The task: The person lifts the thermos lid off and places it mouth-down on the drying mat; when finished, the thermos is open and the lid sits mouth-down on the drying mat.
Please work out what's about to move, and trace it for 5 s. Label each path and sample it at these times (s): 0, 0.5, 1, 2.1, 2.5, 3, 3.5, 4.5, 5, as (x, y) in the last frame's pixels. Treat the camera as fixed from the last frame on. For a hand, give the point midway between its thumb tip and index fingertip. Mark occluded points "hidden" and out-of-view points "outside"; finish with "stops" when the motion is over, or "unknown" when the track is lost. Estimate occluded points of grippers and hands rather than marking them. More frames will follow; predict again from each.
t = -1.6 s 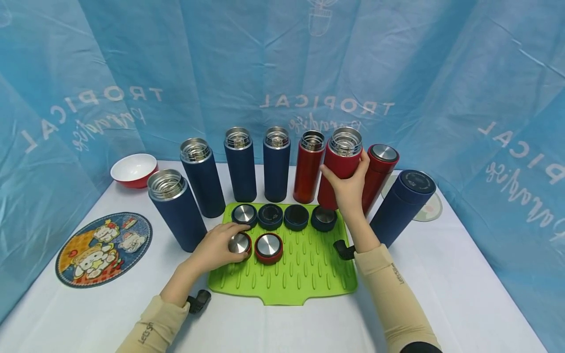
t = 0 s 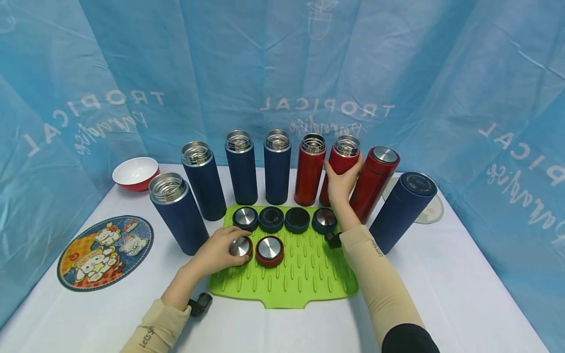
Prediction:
red thermos body: (371, 188) (371, 188) (371, 188) (371, 188) (368, 187) (370, 186) (366, 181) (318, 194) (325, 218)
red lid with steel top: (383, 160) (383, 160) (383, 160) (383, 160) (383, 159) (384, 159) (377, 154) (300, 170) (275, 209)
right hand: (337, 155) (337, 155) (336, 157) (372, 162) (372, 170) (368, 173) (364, 167) (306, 183) (290, 213)

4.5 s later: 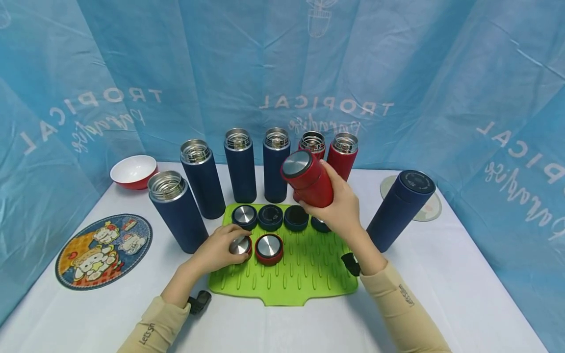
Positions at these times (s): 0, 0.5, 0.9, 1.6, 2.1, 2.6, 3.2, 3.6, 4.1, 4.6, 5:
red thermos body: (318, 192) (324, 216) (325, 225) (320, 228) (318, 213) (320, 217) stops
red lid with steel top: (299, 169) (274, 208) (273, 222) (268, 229) (259, 223) (263, 223) (269, 223) stops
left hand: (245, 244) (245, 244) (254, 231) (264, 230) (256, 219) (262, 220) (260, 228) (258, 214) (257, 206) (263, 225) (261, 212)
right hand: (305, 181) (289, 211) (288, 224) (282, 230) (279, 218) (280, 220) (285, 221) stops

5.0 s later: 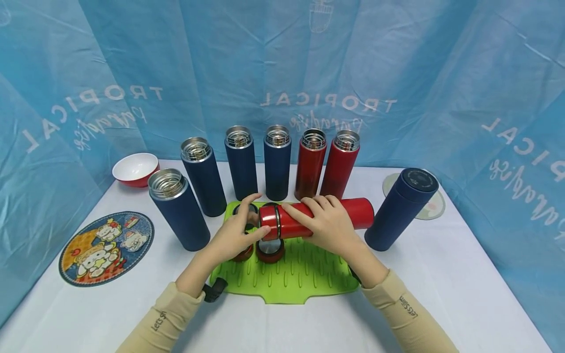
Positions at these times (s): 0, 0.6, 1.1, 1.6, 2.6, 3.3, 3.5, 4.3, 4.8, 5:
red thermos body: (325, 217) (326, 217) (326, 218) (326, 216) (332, 196) (350, 189) (354, 187) (366, 180) (369, 182) (370, 184)
red lid with steel top: (268, 222) (269, 222) (267, 223) (266, 220) (277, 225) (302, 245) stops
left hand: (261, 210) (264, 227) (263, 213) (263, 223) (275, 218) (298, 244) stops
right hand: (286, 219) (287, 220) (287, 220) (289, 218) (319, 184) (342, 173) (347, 172) (360, 164) (367, 167) (369, 169)

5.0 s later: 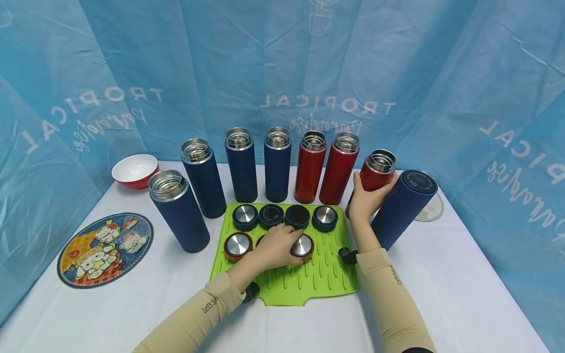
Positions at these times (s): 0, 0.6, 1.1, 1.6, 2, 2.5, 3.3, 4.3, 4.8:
navy blue thermos body: (398, 216) (398, 216) (398, 216) (398, 216) (398, 216) (396, 217) (395, 217) (348, 236) (346, 237)
navy lid with black top: (417, 185) (417, 185) (417, 185) (417, 185) (417, 185) (417, 186) (411, 184) (306, 225) (298, 231)
left hand: (297, 245) (298, 247) (299, 245) (300, 245) (299, 245) (300, 245) (299, 245) (301, 228) (292, 235)
right hand: (369, 171) (369, 165) (367, 153) (402, 152) (412, 166) (393, 197) (380, 204) (319, 231) (313, 234)

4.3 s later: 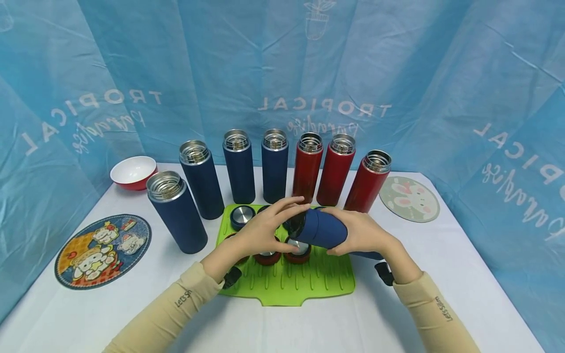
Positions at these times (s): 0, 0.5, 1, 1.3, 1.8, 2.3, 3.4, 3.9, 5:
navy lid with black top: (303, 226) (295, 231) (289, 225) (284, 223) (281, 223) (279, 228) (284, 222) (281, 224) (277, 222)
left hand: (297, 228) (289, 235) (291, 218) (284, 211) (281, 207) (278, 207) (281, 220) (277, 210) (275, 212)
right hand: (316, 231) (310, 234) (306, 232) (302, 229) (303, 227) (303, 227) (306, 224) stops

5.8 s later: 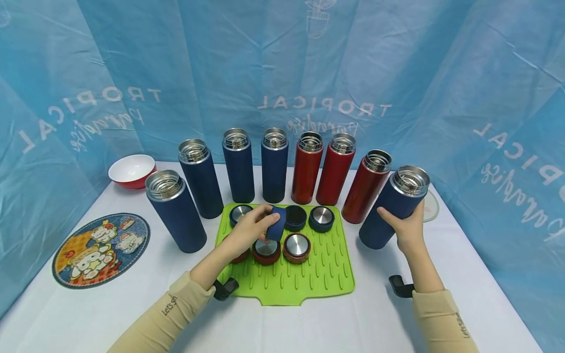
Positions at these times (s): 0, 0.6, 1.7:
navy lid with black top: (275, 224) (292, 230) (329, 248)
left hand: (273, 212) (293, 227) (325, 247)

